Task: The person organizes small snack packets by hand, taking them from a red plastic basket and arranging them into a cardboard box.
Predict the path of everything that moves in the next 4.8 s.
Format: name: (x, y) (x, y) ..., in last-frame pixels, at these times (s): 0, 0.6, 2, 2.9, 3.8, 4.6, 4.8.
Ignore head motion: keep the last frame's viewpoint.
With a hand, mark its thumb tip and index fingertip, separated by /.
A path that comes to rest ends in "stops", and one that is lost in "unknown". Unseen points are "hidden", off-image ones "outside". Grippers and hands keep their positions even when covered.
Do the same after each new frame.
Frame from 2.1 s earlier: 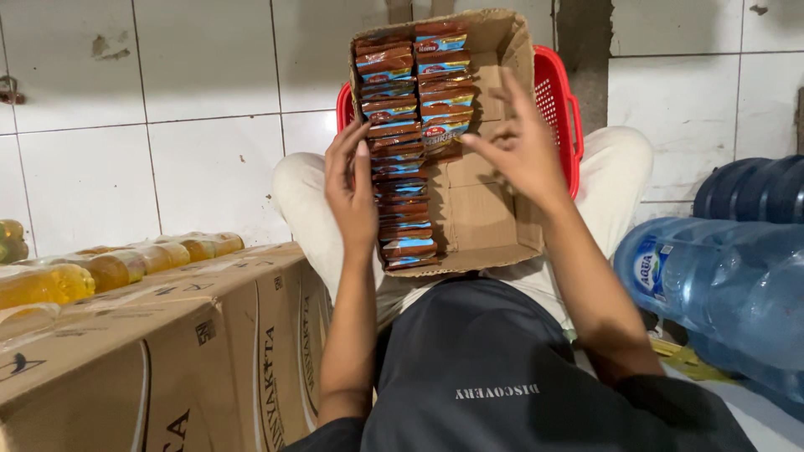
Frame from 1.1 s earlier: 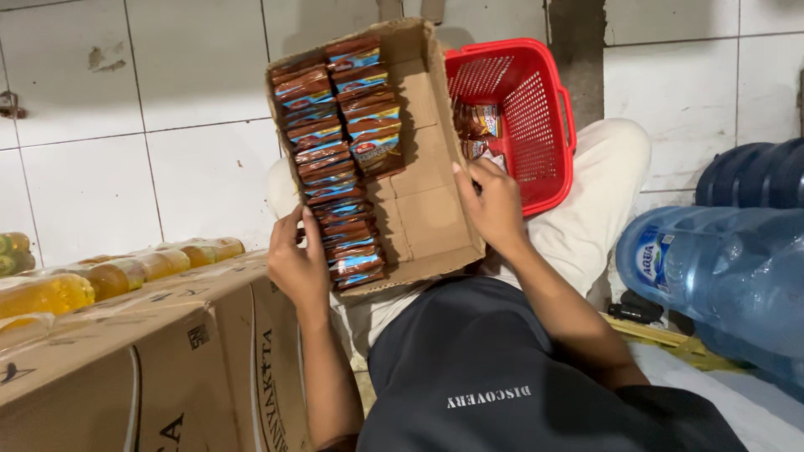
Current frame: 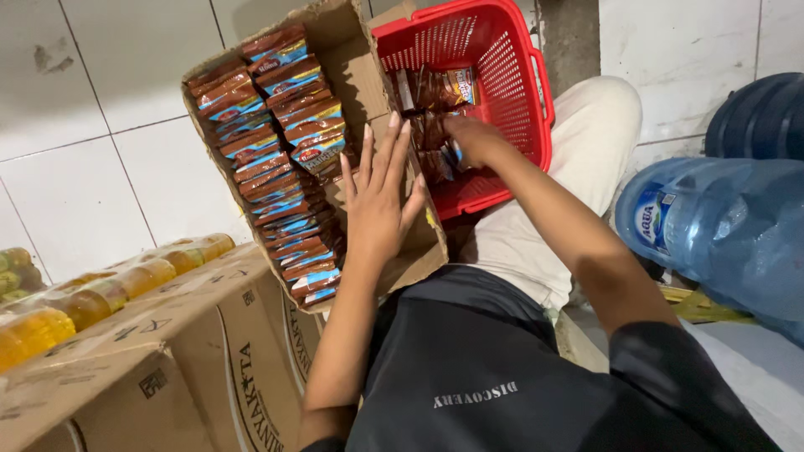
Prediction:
open cardboard box: (317, 153) (312, 155) (320, 180) (364, 152) (362, 140) stops
brown and blue Malkist packet: hidden hidden (384, 194) (413, 186) (389, 241) (383, 214) (391, 204)
brown and blue Malkist packet: hidden hidden hidden hidden (353, 213) (345, 198) (343, 196)
left hand: (421, 179)/(406, 126) (428, 179)/(408, 126) (281, 229)/(226, 199) (293, 225)/(277, 192) (338, 220)/(361, 203) (336, 215)/(341, 200) (337, 220)/(332, 193)
right hand: (465, 159)/(444, 118) (471, 155)/(448, 102) (393, 205)/(409, 167) (415, 194)/(429, 165) (412, 255)/(393, 237) (381, 252)/(395, 198) (391, 240)/(397, 188)

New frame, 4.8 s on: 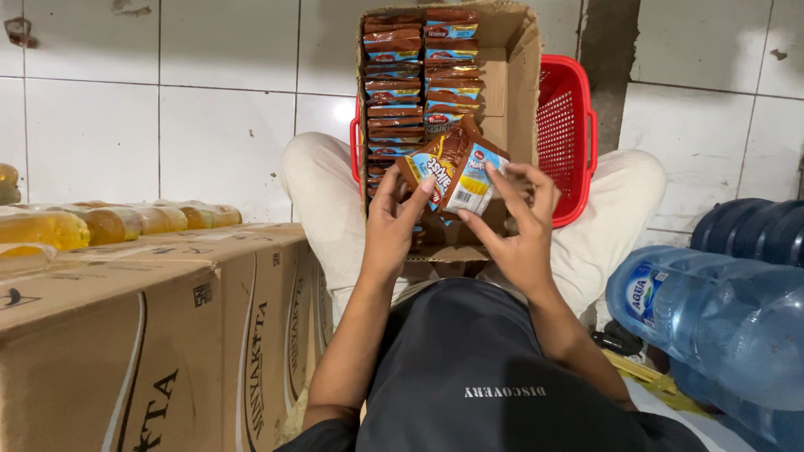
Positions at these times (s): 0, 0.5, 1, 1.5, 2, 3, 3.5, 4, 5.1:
brown and blue Malkist packet: (476, 182) (487, 181) (460, 145) (450, 130) (447, 131) (447, 132) (447, 131) (448, 130) (442, 119)
brown and blue Malkist packet: (437, 164) (422, 167) (349, 155) (366, 159) (367, 158) (370, 163) (373, 162) (371, 163) (415, 200)
brown and blue Malkist packet: hidden hidden (377, 177) hidden hidden hidden hidden hidden (390, 224)
left hand: (428, 182)/(425, 161) (407, 186)/(405, 164) (342, 184)/(332, 168) (356, 186)/(344, 168) (354, 181)/(347, 165) (355, 183)/(348, 166) (356, 183)/(350, 165) (355, 183)/(348, 166) (366, 188)/(375, 180)
right hand: (463, 217)/(489, 168) (502, 193)/(512, 151) (463, 152)/(474, 138) (450, 150)/(488, 97) (443, 148)/(464, 94) (436, 153)/(477, 72) (441, 154)/(478, 83) (441, 155)/(492, 74) (438, 179)/(438, 161)

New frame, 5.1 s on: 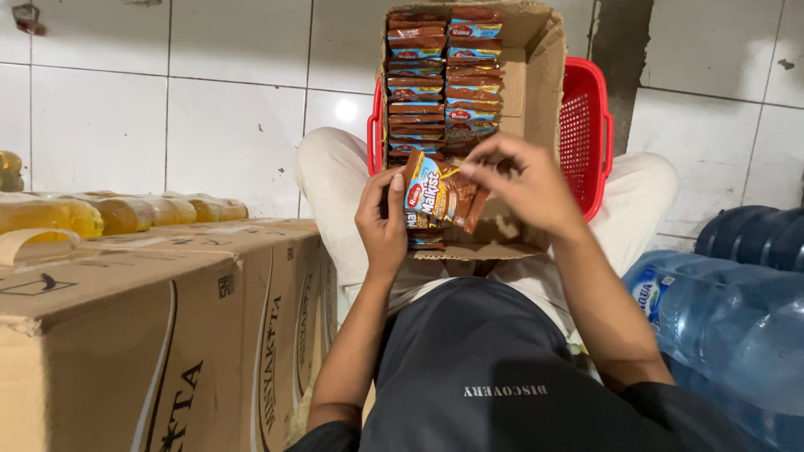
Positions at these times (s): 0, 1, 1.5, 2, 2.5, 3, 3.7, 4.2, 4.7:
brown and blue Malkist packet: (445, 192) (484, 147) (475, 137) (470, 140) (475, 131) stops
brown and blue Malkist packet: (417, 216) (429, 202) (431, 197) (430, 197) (446, 214) (454, 194) (475, 147) (593, 148) (593, 148)
left hand: (395, 179)/(403, 171) (398, 177)/(407, 172) (396, 176)/(408, 172) (395, 175)/(406, 172) (413, 184)/(408, 165) (431, 193)/(427, 173) (422, 185)/(390, 149) (407, 180)/(381, 148) (406, 174)/(402, 157)
right hand: (468, 173)/(468, 155) (480, 156)/(493, 122) (470, 151)/(505, 115) (466, 157)/(508, 88) (444, 207)/(443, 177) (474, 205)/(475, 180) (474, 158)/(497, 143) (491, 163)/(519, 123) (561, 176)/(566, 164)

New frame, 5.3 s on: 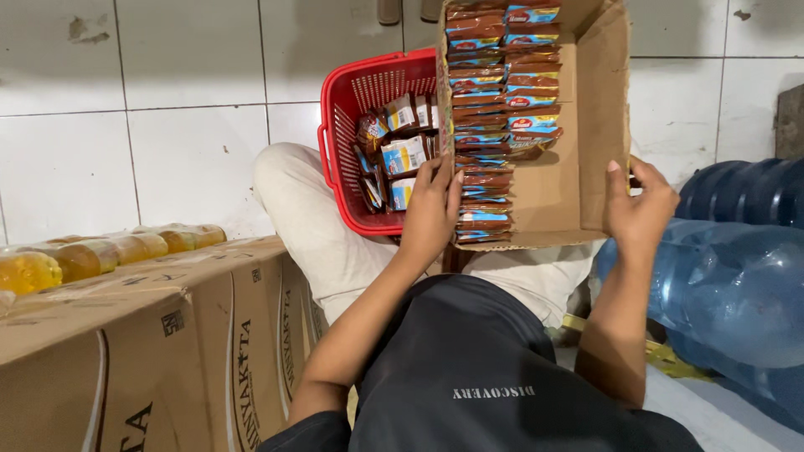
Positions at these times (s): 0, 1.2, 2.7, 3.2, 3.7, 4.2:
left hand: (461, 177)/(453, 154) (354, 181)/(329, 141) (356, 183)/(350, 150) (356, 182)/(353, 151) (353, 180)/(350, 152) (351, 177)/(332, 151)
right hand: (617, 166)/(625, 155) (374, 140)/(428, 115) (379, 153)/(405, 123) (368, 150)/(366, 119) (363, 143)/(369, 114) (410, 167)/(431, 119)

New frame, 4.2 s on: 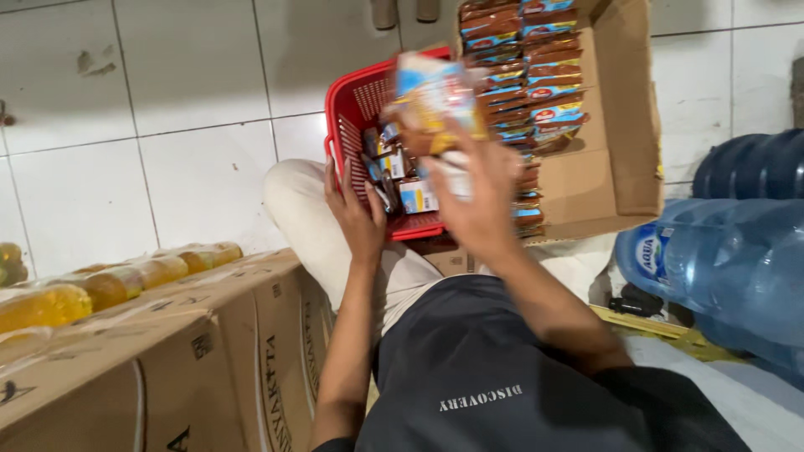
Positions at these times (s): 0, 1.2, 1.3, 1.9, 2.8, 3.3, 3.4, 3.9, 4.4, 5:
open cardboard box: (559, 107) (495, 120) (488, 121) stops
pair of brown and blue Malkist packets: (437, 98) (579, 128) (571, 126) (468, 49) (432, 48) stops
brown and blue Malkist packet: hidden hidden hidden hidden hidden hidden hidden (519, 170) (498, 150) (499, 153)
brown and blue Malkist packet: hidden hidden hidden hidden (494, 171) (456, 191) (464, 192) (455, 197) (432, 195) (438, 194)
left hand: (368, 185)/(347, 161) (420, 180)/(415, 166) (414, 183)/(408, 168) (415, 183)/(407, 170) (461, 208)/(460, 179) (463, 203)/(452, 175) (466, 202)/(455, 172) (450, 204)/(439, 175) (424, 201)/(416, 178) (429, 197)/(422, 175)
right hand: (429, 170)/(448, 121) (560, 167)/(585, 136) (552, 166)/(577, 135) (483, 98)/(496, 55) (490, 197)/(510, 185) (480, 227)/(505, 200) (480, 215)/(510, 170) (525, 179)/(530, 147) (493, 159)/(517, 143) (485, 165)/(512, 123)

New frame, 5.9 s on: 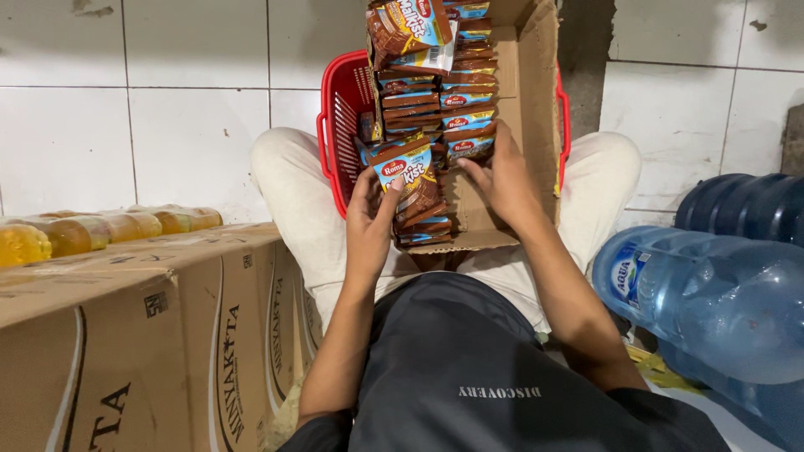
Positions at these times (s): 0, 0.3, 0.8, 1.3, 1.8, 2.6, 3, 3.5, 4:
brown and blue Malkist packet: (407, 181) (407, 182) (409, 179) (409, 181) (412, 180) (465, 201) (517, 179) (486, 168) (473, 163)
brown and blue Malkist packet: hidden hidden hidden hidden hidden (428, 178) (418, 177) (402, 173) (410, 174)
left hand: (397, 183)/(395, 162) (397, 183)/(395, 163) (399, 184)/(396, 161) (401, 183)/(397, 162) (403, 183)/(400, 162) (438, 185)/(434, 165) (402, 176)/(408, 166) (388, 176)/(393, 164) (395, 179)/(399, 167)
right hand: (461, 159)/(492, 121) (456, 158)/(487, 115) (462, 162)/(512, 107) (456, 161)/(508, 100) (463, 166)/(522, 107) (465, 198)/(478, 150) (520, 173)/(538, 150) (489, 179)/(501, 159) (470, 169)/(495, 136)

